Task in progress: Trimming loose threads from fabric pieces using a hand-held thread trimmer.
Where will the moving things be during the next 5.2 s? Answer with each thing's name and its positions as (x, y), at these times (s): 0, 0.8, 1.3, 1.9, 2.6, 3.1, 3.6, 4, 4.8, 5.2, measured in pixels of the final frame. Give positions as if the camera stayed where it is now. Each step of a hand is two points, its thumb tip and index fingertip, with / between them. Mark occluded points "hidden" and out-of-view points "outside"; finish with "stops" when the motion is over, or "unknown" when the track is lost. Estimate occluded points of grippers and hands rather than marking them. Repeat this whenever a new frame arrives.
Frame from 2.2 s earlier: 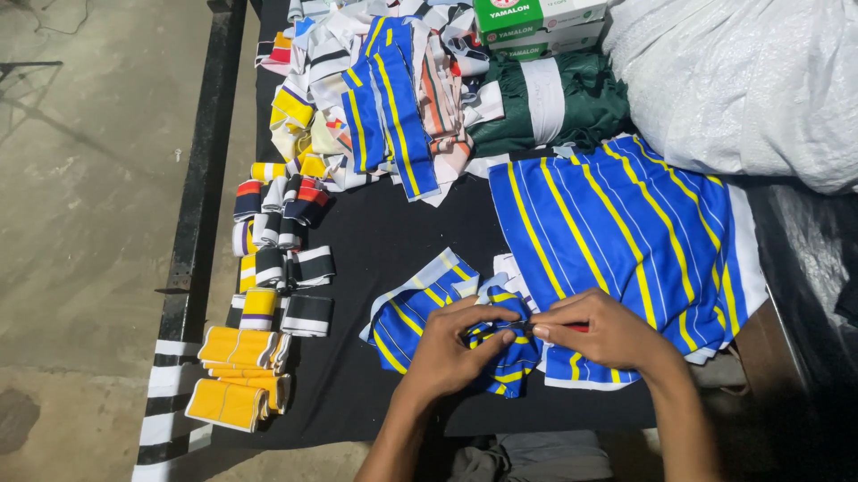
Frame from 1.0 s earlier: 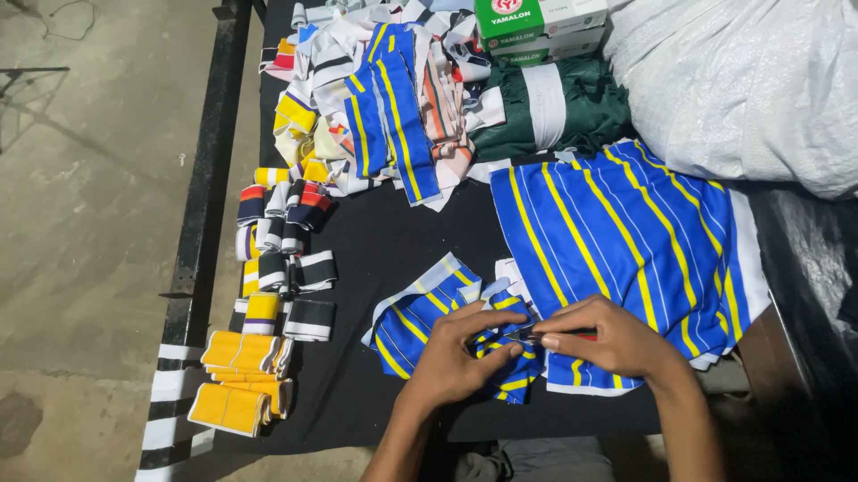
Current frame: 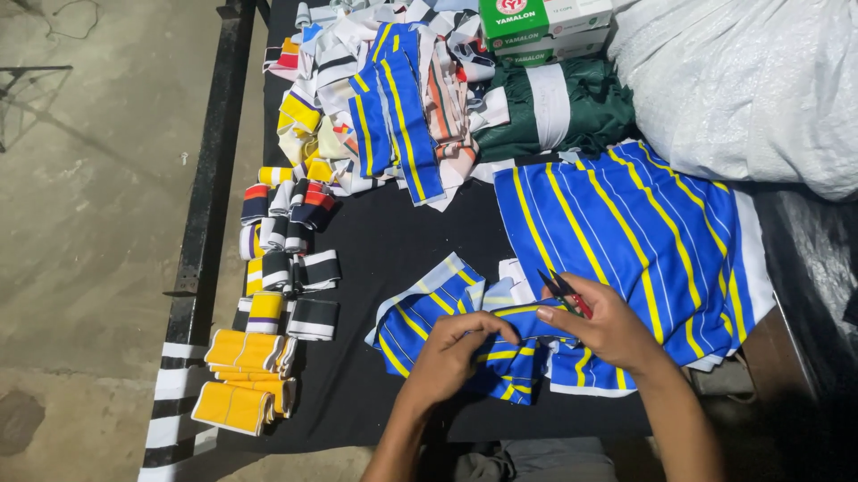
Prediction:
red and black thread trimmer: (568, 296) (557, 332) (558, 334) (560, 331) (558, 332) (557, 337) (558, 339) (559, 339) (559, 317) (579, 307)
left hand: (486, 328)/(516, 345) (507, 326)/(507, 305) (516, 335)/(518, 310) (518, 334)/(519, 308) (519, 343)/(519, 320) (524, 349)/(527, 327) (527, 350)/(530, 330) (529, 352)/(533, 330) (511, 353)/(536, 343) (509, 340)/(503, 329)
right hand: (540, 310)/(540, 305) (537, 342)/(525, 325) (533, 341)/(524, 325) (530, 333)/(536, 341) (538, 341)/(526, 324) (528, 344)/(541, 357) (527, 345)/(544, 360) (528, 346)/(546, 361) (536, 329)/(521, 305) (553, 320)/(556, 327)

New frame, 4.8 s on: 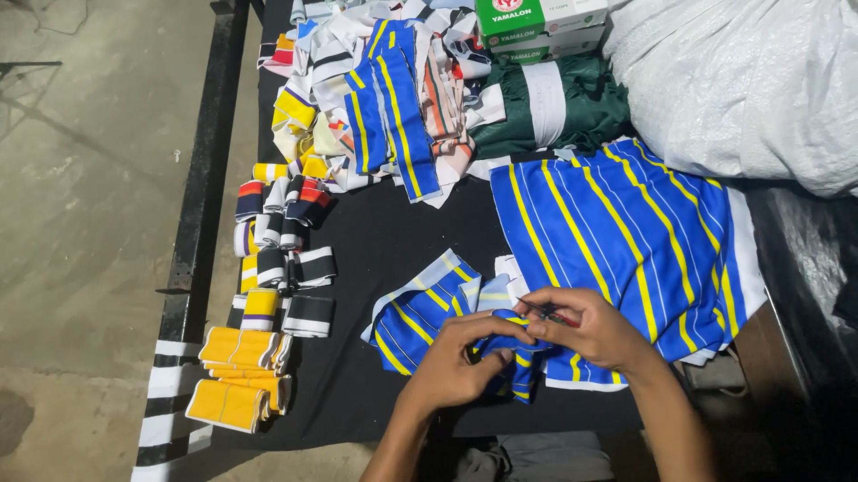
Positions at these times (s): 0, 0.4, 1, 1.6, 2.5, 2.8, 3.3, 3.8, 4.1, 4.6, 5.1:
red and black thread trimmer: (554, 316) (573, 306) (568, 298) (555, 329) (556, 331) (559, 330) (558, 331) (564, 326) (556, 316) (562, 311) (556, 306)
left hand: (506, 352)/(531, 342) (505, 339)/(498, 328) (499, 345)/(518, 336) (509, 334)/(509, 315) (524, 341)/(526, 317) (526, 342)/(528, 320) (524, 340)/(528, 315) (518, 338)/(521, 313) (509, 351)/(521, 315) (489, 327)/(475, 329) (487, 335)/(522, 337)
right hand: (531, 328)/(516, 305) (548, 319)/(551, 326) (543, 308)/(539, 310) (536, 340)/(522, 328) (528, 338)/(520, 336) (532, 341)/(524, 330) (533, 341)/(523, 329) (555, 335)/(536, 323) (533, 328)/(516, 301) (540, 322)/(535, 319) (532, 318)/(528, 313)

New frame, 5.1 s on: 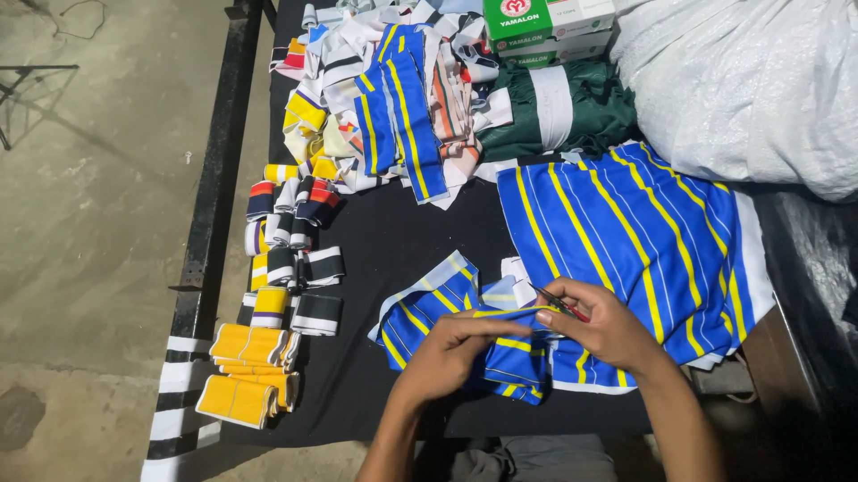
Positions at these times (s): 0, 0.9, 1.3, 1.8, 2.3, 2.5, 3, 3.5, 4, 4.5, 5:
red and black thread trimmer: (562, 304) (557, 328) (559, 326) (558, 325) (553, 322) (551, 322) (561, 319) (558, 324) (559, 328) stops
left hand: (493, 331)/(528, 334) (516, 332)/(518, 307) (523, 333)/(524, 309) (521, 332)/(525, 310) (503, 324)/(516, 300) (501, 323)/(504, 305) (495, 333)/(507, 304) (499, 327)/(507, 322) (507, 343)/(512, 323) (510, 351)/(524, 331) (510, 352)/(526, 332)
right hand: (538, 316)/(533, 311) (542, 337)/(527, 322) (536, 335)/(522, 329) (535, 333)/(523, 326) (541, 334)/(528, 319) (539, 335)/(526, 319) (551, 320)/(527, 309) (543, 335)/(528, 321) (543, 342)/(528, 329) (539, 346)/(528, 332) (540, 346)/(530, 337)

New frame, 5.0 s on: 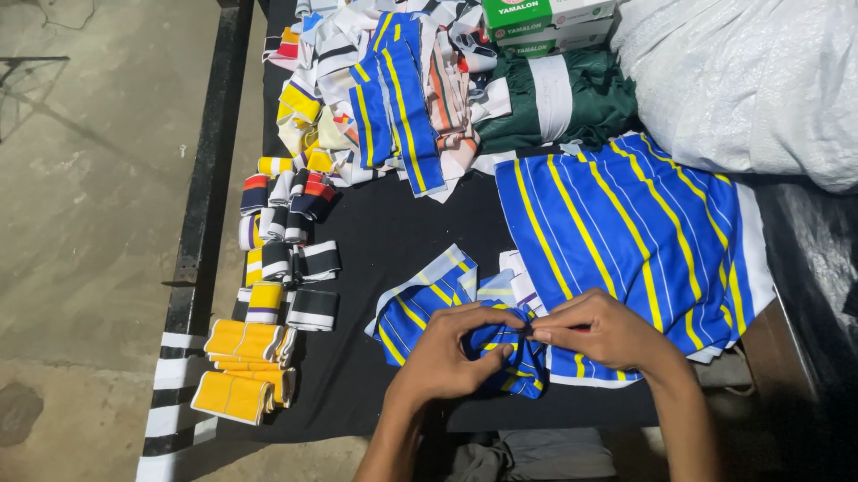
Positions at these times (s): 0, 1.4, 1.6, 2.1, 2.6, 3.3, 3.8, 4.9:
red and black thread trimmer: (560, 327) (559, 329) (558, 330) (558, 330) (557, 330) (549, 317) (581, 302) (571, 294)
left hand: (508, 347)/(523, 327) (512, 349)/(526, 326) (511, 351)/(529, 326) (512, 352)/(527, 325) (514, 351)/(531, 325) (488, 355)/(500, 349) (475, 314)/(457, 312) (510, 331)/(515, 313)
right hand: (538, 341)/(528, 331) (532, 342)/(548, 356) (528, 341)/(570, 350) (528, 342)/(559, 356) (527, 340)/(563, 355) (521, 342)/(513, 326) (553, 323)/(546, 307) (542, 295)/(529, 280)

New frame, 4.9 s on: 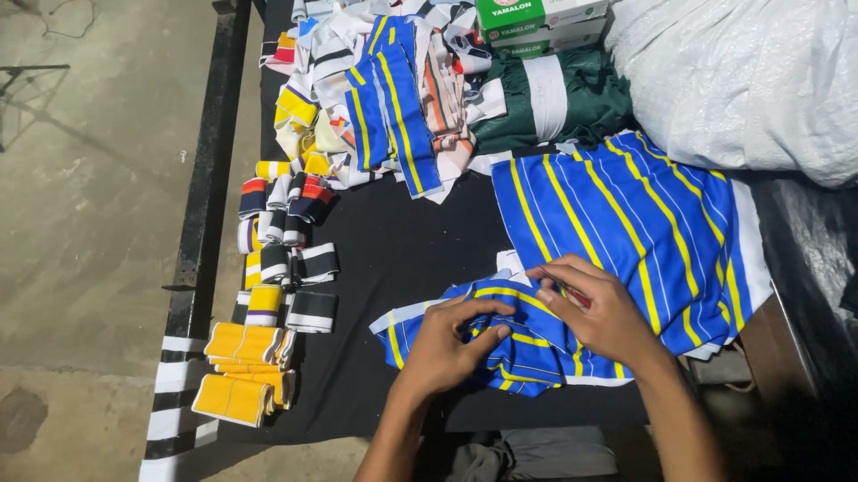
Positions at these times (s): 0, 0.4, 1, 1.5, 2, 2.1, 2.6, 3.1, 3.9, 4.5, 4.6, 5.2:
red and black thread trimmer: (568, 292) (562, 324) (562, 321) (559, 324) (560, 322) (560, 322) (560, 321) (558, 323) (564, 319) (560, 287) (558, 286) (567, 280)
left hand: (507, 328)/(512, 311) (507, 327)/(513, 307) (502, 329)/(516, 308) (510, 334)/(523, 310) (510, 333)/(524, 309) (510, 333)/(523, 309) (512, 331)/(523, 306) (513, 335)/(524, 307) (502, 334)/(515, 288) (485, 311)/(505, 280) (482, 313)/(513, 300) (498, 321)/(503, 292)
right hand: (539, 293)/(527, 278) (539, 334)/(527, 322) (539, 333)/(531, 323) (534, 336)/(527, 322) (533, 332)/(524, 322) (532, 332)/(524, 326) (532, 331)/(523, 325) (529, 330)/(547, 344) (540, 318)/(519, 316) (526, 302)/(509, 291) (524, 297)/(509, 286) (559, 285)/(534, 280)

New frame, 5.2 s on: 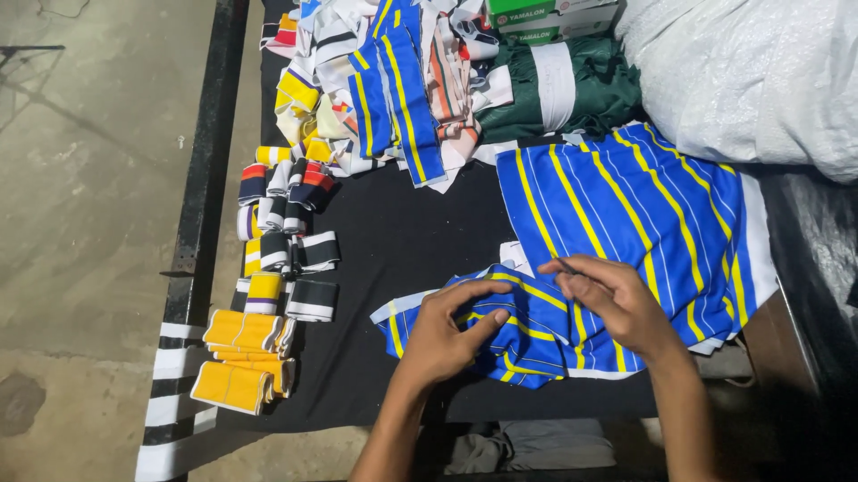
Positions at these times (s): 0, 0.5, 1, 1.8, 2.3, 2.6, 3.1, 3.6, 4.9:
red and black thread trimmer: (575, 274) (559, 317) (559, 319) (557, 320) (556, 320) (556, 319) (556, 320) (549, 322) (568, 287)
left hand: (504, 314)/(510, 285) (509, 320)/(517, 284) (515, 327)/(525, 290) (514, 329)/(527, 294) (515, 329)/(531, 291) (515, 329)/(528, 291) (517, 331)/(531, 293) (520, 331)/(535, 291) (493, 309)/(498, 284)
right hand: (567, 279)/(541, 273) (541, 318)/(520, 319) (534, 319)/(512, 317) (531, 320)/(510, 316) (532, 319)/(508, 315) (529, 319)/(507, 317) (531, 318)/(508, 319) (526, 321)/(538, 345) (539, 305)/(534, 294)

